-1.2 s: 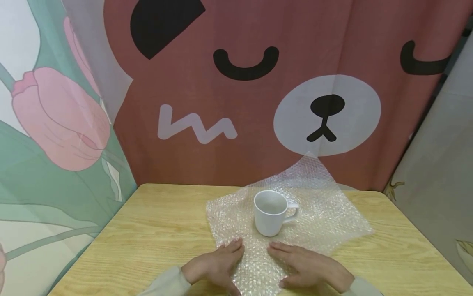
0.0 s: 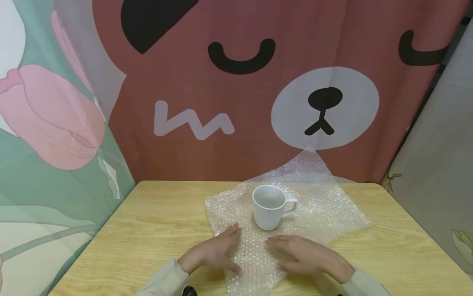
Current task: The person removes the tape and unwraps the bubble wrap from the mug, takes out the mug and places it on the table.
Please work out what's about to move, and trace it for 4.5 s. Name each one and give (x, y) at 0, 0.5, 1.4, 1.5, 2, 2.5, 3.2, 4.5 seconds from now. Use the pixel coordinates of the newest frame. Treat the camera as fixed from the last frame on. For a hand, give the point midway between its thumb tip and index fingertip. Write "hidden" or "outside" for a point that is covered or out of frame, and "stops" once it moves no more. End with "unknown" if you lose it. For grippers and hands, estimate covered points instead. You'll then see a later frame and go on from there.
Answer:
left hand: (243, 251) (240, 236) (238, 234) (238, 236) (236, 247) (236, 249) (236, 251) unknown
right hand: (273, 254) (271, 242) (285, 205) (288, 202) (298, 193) (302, 190) (302, 191) (295, 194)

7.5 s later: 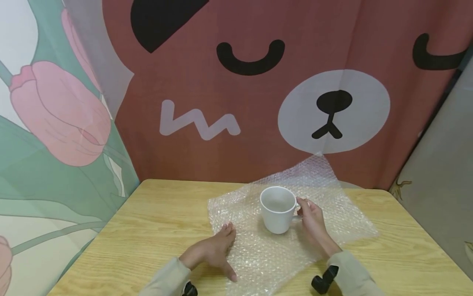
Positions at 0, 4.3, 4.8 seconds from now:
clear bubble wrap sheet: (287, 221) (275, 228) (275, 228)
left hand: (238, 253) (212, 251) (212, 250)

